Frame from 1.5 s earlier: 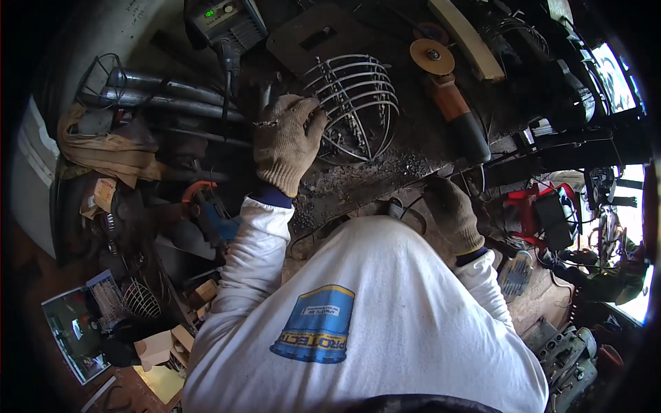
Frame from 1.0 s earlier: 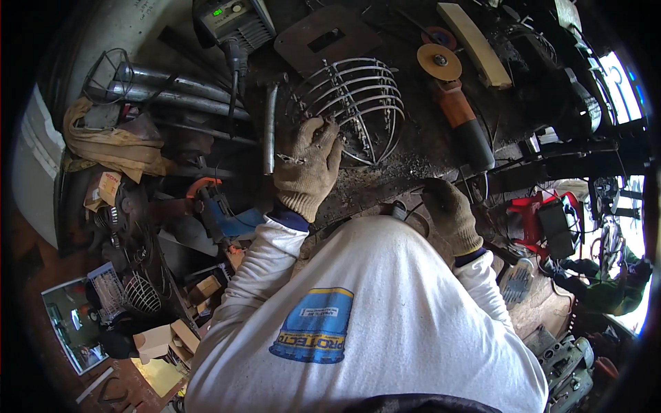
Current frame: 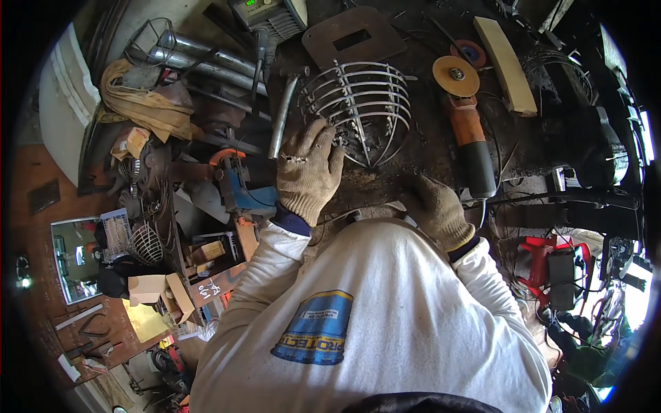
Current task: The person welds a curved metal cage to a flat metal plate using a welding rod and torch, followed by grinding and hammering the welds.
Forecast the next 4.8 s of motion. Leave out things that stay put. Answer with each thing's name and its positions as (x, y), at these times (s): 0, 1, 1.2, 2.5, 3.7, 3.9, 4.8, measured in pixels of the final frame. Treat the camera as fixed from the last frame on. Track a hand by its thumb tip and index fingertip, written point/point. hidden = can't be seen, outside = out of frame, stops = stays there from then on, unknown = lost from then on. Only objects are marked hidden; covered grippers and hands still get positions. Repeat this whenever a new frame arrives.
orange and black angle grinder: (467, 126) (467, 126) (467, 126) (461, 121) (519, 200) (514, 212) (482, 204)
left hand: (340, 151)/(331, 131) (327, 179)/(320, 161) (329, 180)/(325, 164) (330, 182)/(328, 168) (462, 104)/(455, 96) (458, 91)/(450, 82) (437, 57)/(435, 64)
right hand: (407, 196)/(408, 179) (446, 198)/(461, 169) (445, 210)/(453, 185) (450, 140)/(477, 114) (509, 221)/(533, 188) (504, 232)/(530, 199) (481, 228)/(500, 188)

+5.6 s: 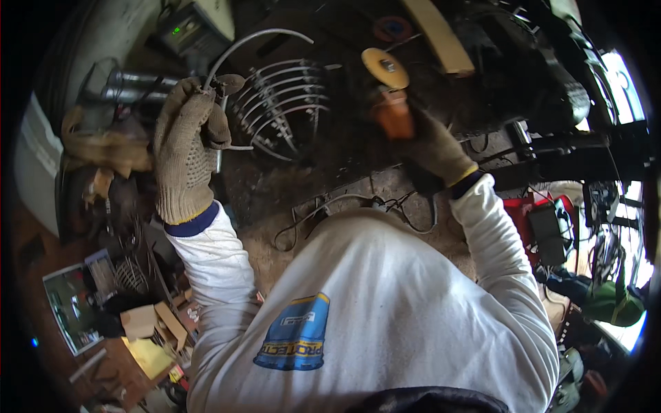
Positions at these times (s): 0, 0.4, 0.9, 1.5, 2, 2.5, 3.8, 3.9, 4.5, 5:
orange and black angle grinder: (396, 116) (420, 88) (400, 101) (411, 97) stops
curved metal rod: (251, 37) (193, 124) (234, 177) (299, 179) (312, 178) (309, 169) (302, 170) (301, 168) (296, 127) (295, 127)
left hand: (209, 96)/(218, 94) (172, 177)/(184, 168) (193, 210)/(209, 201) (286, 191)/(279, 188) (242, 128)/(227, 87) (246, 143)/(236, 99) (274, 184)/(265, 155) (276, 189)/(271, 167) (274, 167)/(267, 158) (272, 168)/(265, 160)
right hand: (388, 148)/(391, 107) (417, 111)/(422, 73) (402, 126)/(411, 83) (350, 163)/(345, 128) (343, 188)/(337, 187) (341, 180)/(338, 176) (334, 187)/(328, 179) (333, 187)/(324, 182) (334, 133)/(338, 127) (336, 137)/(341, 131)

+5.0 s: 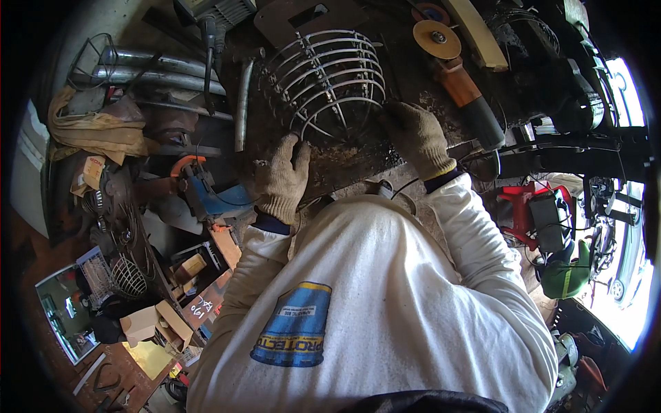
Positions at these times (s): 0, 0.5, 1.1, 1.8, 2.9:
curved metal rod: (336, 102) (338, 97) (405, 21) hidden hidden
left hand: (305, 145)/(294, 137) (305, 147)/(295, 139) (308, 165)/(309, 153) (325, 175)/(325, 164) (152, 277)/(158, 279)
right hand: (384, 117)/(386, 111) (386, 111)/(391, 105) (395, 50)/(403, 51) (404, 72)/(411, 70) (304, 195)/(303, 186)

